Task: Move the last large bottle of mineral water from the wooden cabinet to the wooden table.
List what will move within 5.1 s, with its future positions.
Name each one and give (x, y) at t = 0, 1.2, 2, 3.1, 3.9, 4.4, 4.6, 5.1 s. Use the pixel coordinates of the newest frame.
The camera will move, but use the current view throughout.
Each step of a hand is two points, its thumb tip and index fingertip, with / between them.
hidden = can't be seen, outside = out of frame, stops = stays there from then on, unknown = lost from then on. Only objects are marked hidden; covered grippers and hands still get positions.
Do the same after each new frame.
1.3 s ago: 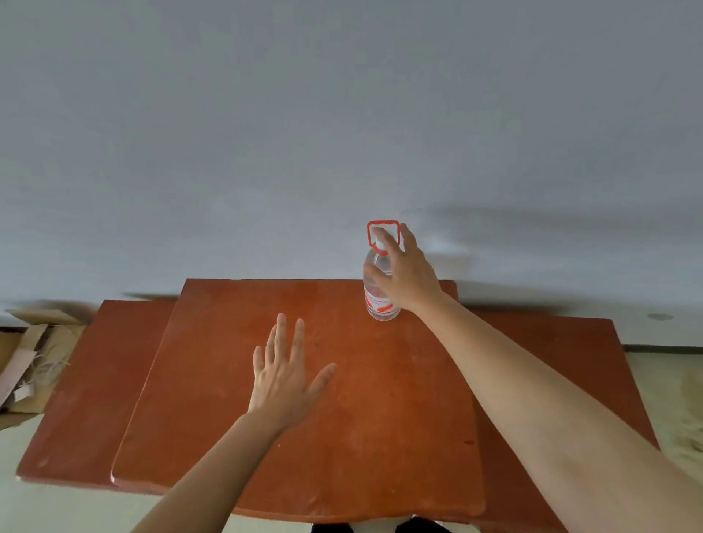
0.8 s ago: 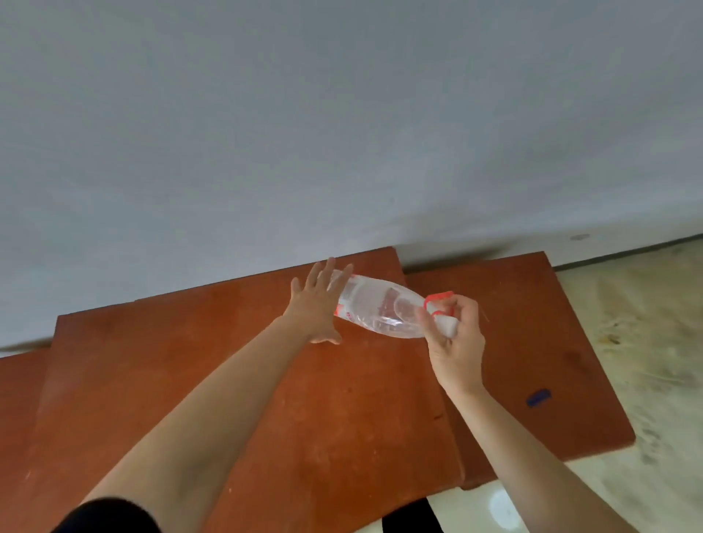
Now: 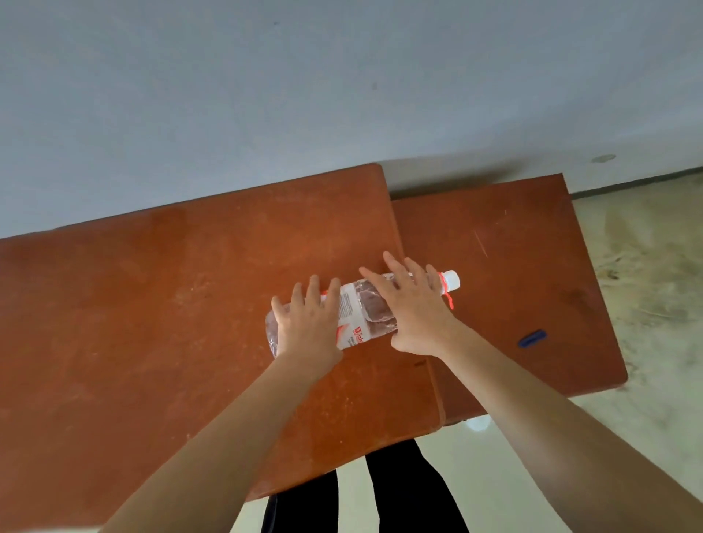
large clear water bottle with white cap and red handle: (360, 311) outside hidden hidden hidden hidden hidden hidden
left hand: (342, 348)/(331, 275) outside unknown
right hand: (382, 332)/(361, 264) outside unknown

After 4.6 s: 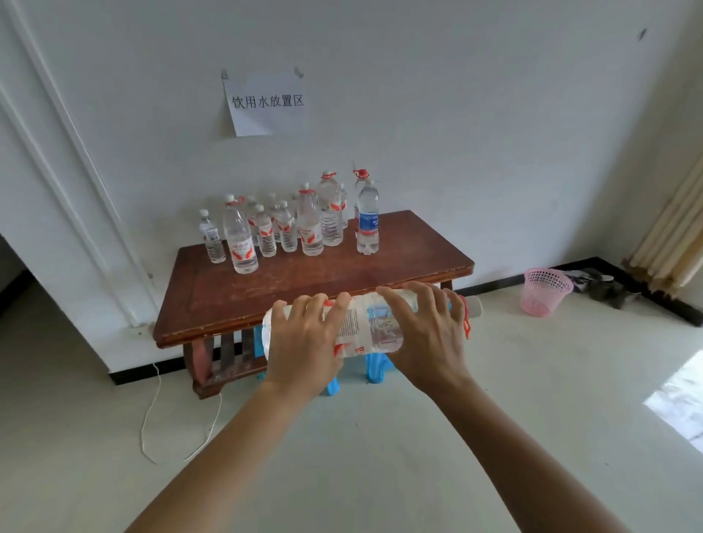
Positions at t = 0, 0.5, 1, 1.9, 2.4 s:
large clear water bottle with white cap and red handle: (367, 324) (344, 232) (301, 226) (282, 229) (284, 221)
left hand: (339, 360)/(336, 299) (331, 257)/(326, 223) (293, 248)/(286, 226) (289, 250)/(282, 238) (266, 237)/(260, 232)
right hand: (379, 347)/(386, 292) (358, 247)/(364, 204) (315, 200)/(315, 214) (268, 212)/(282, 206) (272, 211)/(284, 202)

